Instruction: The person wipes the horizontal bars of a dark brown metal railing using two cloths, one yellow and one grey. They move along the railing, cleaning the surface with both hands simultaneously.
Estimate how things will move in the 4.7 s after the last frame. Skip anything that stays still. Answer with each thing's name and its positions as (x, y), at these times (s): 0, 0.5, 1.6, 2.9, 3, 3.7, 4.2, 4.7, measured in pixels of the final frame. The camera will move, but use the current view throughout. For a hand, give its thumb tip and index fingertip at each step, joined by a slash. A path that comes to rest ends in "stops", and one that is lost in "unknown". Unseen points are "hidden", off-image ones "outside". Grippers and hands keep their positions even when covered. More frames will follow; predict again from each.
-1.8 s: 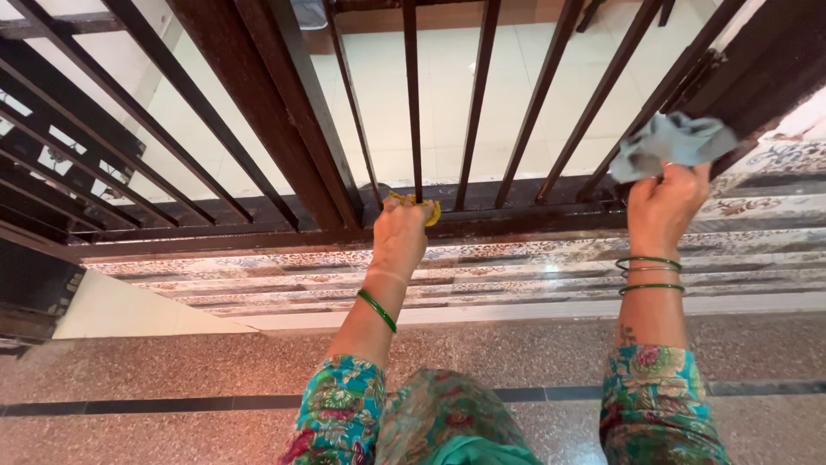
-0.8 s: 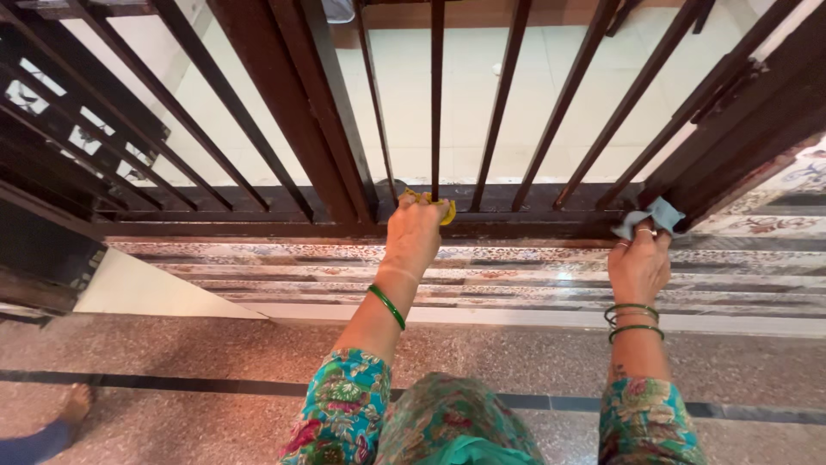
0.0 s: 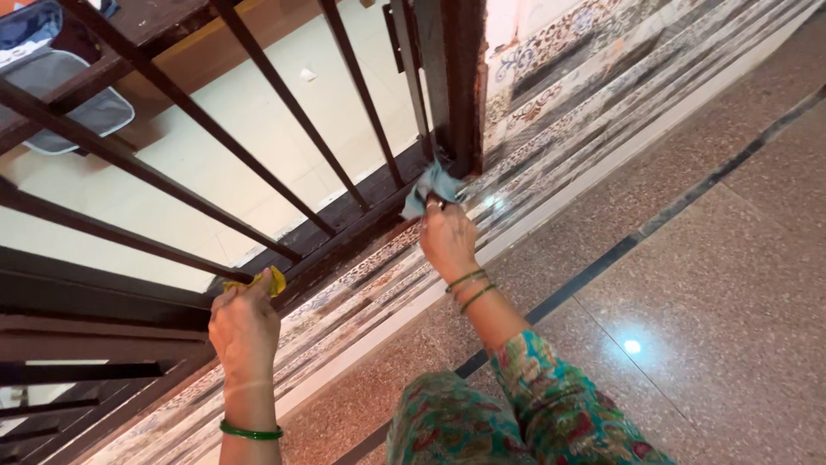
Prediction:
yellow cloth: (262, 282) (262, 287) (270, 284) (267, 275) (239, 281) (246, 258) (233, 257) (254, 257)
grey cloth: (431, 190) (393, 212) (359, 230) (394, 227) (393, 208) (378, 194) (325, 183) (374, 187)
left hand: (260, 296)/(267, 272) (260, 300)/(269, 276) (274, 302)/(266, 281) (265, 286)/(255, 274) (236, 285)/(221, 276) (244, 283)/(231, 262) (240, 277)/(193, 262) (256, 279)/(230, 260)
right hand: (428, 219)/(431, 206) (367, 230)/(381, 202) (342, 258)/(354, 240) (392, 250)/(394, 239) (391, 228)/(404, 208) (367, 212)/(375, 184) (316, 197)/(320, 171) (367, 205)/(365, 177)

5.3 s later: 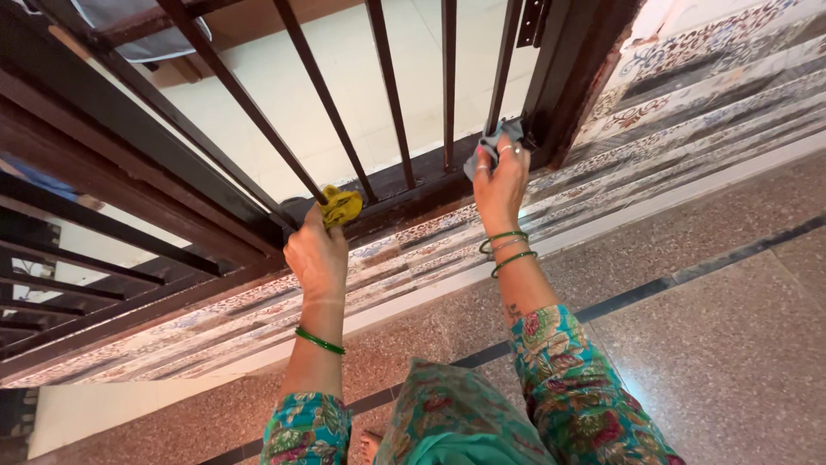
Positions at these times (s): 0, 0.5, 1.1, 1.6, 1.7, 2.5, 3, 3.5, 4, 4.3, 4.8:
yellow cloth: (339, 207) (339, 210) (335, 213) (339, 212) (337, 212) (340, 218) (294, 226) (296, 203) (320, 223) (314, 224) (328, 233)
grey cloth: (496, 147) (552, 96) (531, 152) (503, 169) (501, 147) (458, 170) (417, 166) (360, 174) (384, 200) (420, 172) (388, 180)
left hand: (332, 227)/(317, 203) (332, 230)/(318, 207) (324, 235)/(311, 213) (329, 231)/(316, 209) (328, 232)/(315, 210) (324, 239)/(319, 216) (288, 254)/(263, 226) (286, 213)/(265, 190) (316, 241)/(310, 235) (302, 236)/(291, 214) (316, 237)/(313, 226)
right hand: (481, 151)/(491, 138) (533, 105)/(552, 81) (523, 166)/(532, 147) (494, 167)/(510, 147) (493, 156)/(521, 126) (447, 176)/(462, 148) (413, 179)/(421, 147) (363, 187)/(370, 146) (395, 206)/(394, 173) (416, 186)/(437, 157) (401, 198)/(398, 158)

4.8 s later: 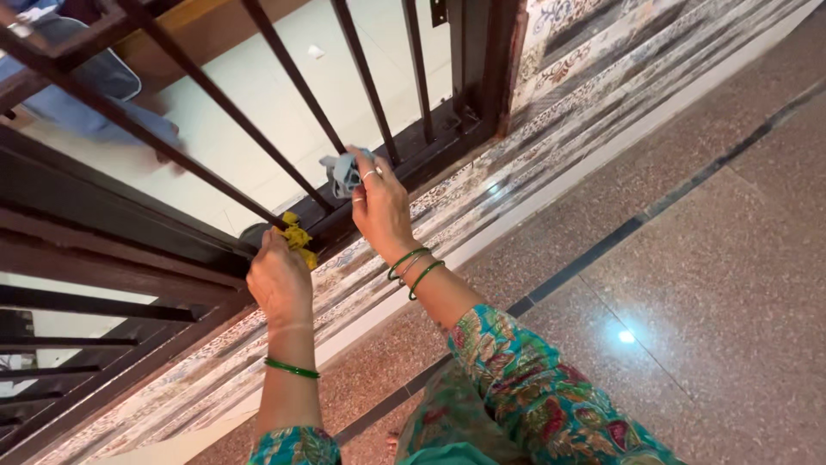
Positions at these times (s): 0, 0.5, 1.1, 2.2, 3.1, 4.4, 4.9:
yellow cloth: (297, 239) (301, 242) (303, 250) (296, 250) (287, 240) (157, 320) (130, 398)
grey cloth: (346, 172) (386, 123) (425, 149) (468, 116) (398, 179) (94, 348) (82, 373)
left hand: (285, 246)/(280, 235) (287, 252)/(289, 247) (285, 254)/(285, 255) (282, 261)/(284, 261) (279, 258)/(276, 244) (169, 338)/(156, 323) (127, 411)/(102, 402)
right hand: (363, 189)/(351, 147) (398, 142)/(408, 93) (434, 166)/(446, 118) (464, 128)/(479, 102) (402, 200)/(403, 178) (140, 348)/(81, 338) (141, 379)/(58, 367)

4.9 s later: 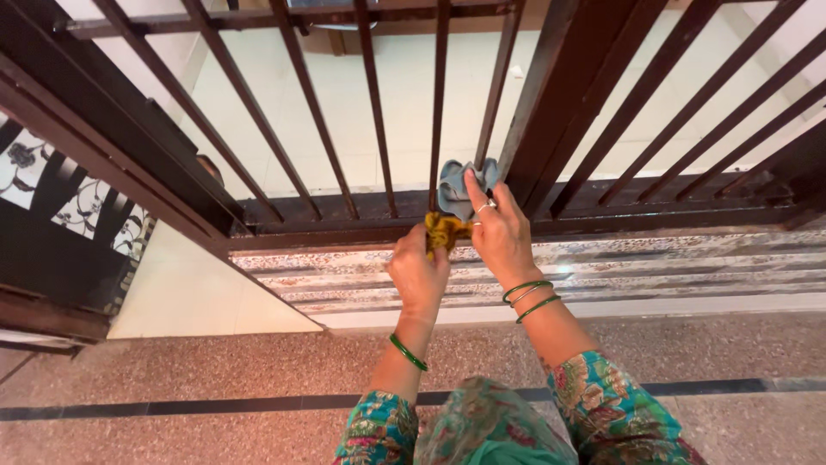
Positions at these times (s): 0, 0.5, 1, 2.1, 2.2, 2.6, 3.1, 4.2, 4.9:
yellow cloth: (444, 231) (448, 174) (440, 200) (407, 199) (403, 203) (397, 213) (351, 188) (362, 211) (355, 205)
grey cloth: (465, 186) (467, 206) (469, 206) (456, 218) (451, 210) (440, 167) (443, 202) (405, 180) (413, 202)
left hand: (434, 240)/(425, 222) (442, 189)/(422, 164) (439, 209)/(426, 195) (392, 205)/(397, 169) (394, 207)/(398, 176) (407, 238)/(415, 204) (371, 198)/(363, 162) (362, 226)/(360, 203) (350, 220)/(338, 192)
right hand: (486, 217)/(468, 170) (478, 242)/(461, 203) (479, 225)/(467, 194) (463, 245)/(456, 208) (459, 239)/(449, 198) (449, 200)/(436, 153) (454, 231)/(441, 194) (419, 204)/(401, 166) (426, 225)/(411, 196)

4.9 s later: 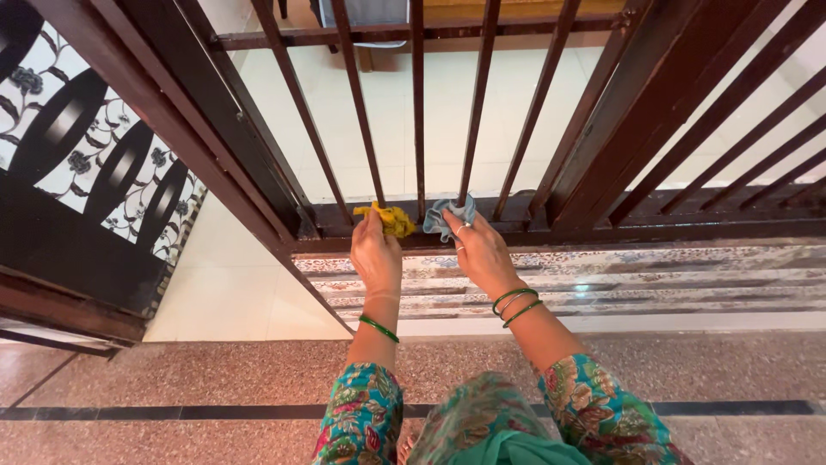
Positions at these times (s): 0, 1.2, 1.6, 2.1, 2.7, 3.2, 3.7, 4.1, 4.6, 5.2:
yellow cloth: (388, 220) (351, 210) (359, 220) (333, 225) (327, 199) (338, 220) (343, 231) (339, 224) (334, 225) (325, 232)
grey cloth: (448, 217) (449, 218) (442, 224) (393, 198) (434, 194) (438, 211) (404, 219) (440, 224) (431, 212) (462, 222)
left hand: (382, 233)/(372, 206) (347, 227)/(331, 200) (355, 237)/(338, 211) (336, 239)/(304, 207) (328, 213)/(300, 180) (338, 240)/(313, 209) (352, 227)/(348, 207) (351, 228)/(344, 218) (344, 227)/(338, 221) (333, 232)/(336, 230)
right hand: (460, 240)/(446, 211) (461, 243)/(446, 215) (450, 250)/(438, 220) (414, 211)/(389, 184) (448, 210)/(433, 185) (452, 233)/(434, 203) (416, 233)/(411, 219) (448, 242)/(437, 220) (440, 229)/(432, 207) (475, 233)/(463, 209)

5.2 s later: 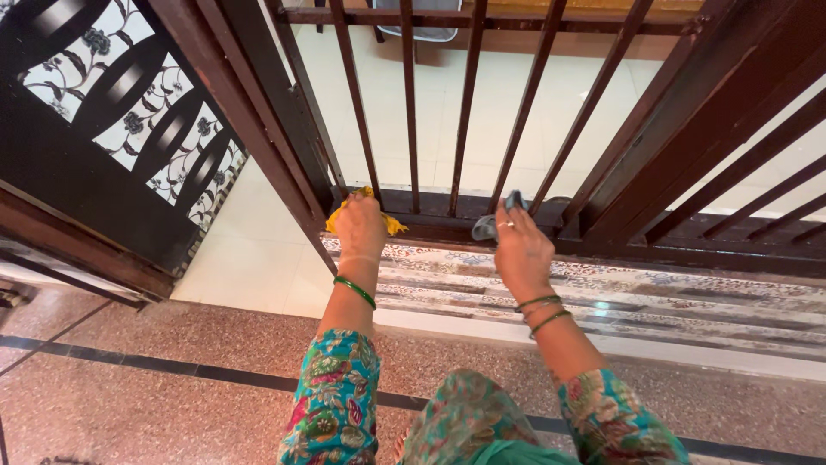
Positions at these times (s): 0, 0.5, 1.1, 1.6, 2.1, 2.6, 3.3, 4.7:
yellow cloth: (361, 212) (358, 213) (354, 212) (354, 217) (354, 211) (349, 225) (376, 216) (322, 180)
grey cloth: (498, 218) (524, 238) (535, 223) (553, 238) (544, 245) (507, 239) (455, 223) (454, 233)
left hand: (368, 213)/(371, 212) (367, 216)/(364, 197) (362, 213)/(360, 203) (360, 217)/(361, 208) (359, 212)/(360, 195) (353, 230)/(348, 217) (402, 226)/(405, 221) (330, 186)/(320, 179)
right hand: (511, 231)/(501, 205) (527, 257)/(521, 225) (540, 250)/(534, 217) (546, 262)/(574, 219) (533, 269)/(562, 230) (497, 261)/(501, 219) (441, 243)/(428, 220) (432, 260)/(430, 214)

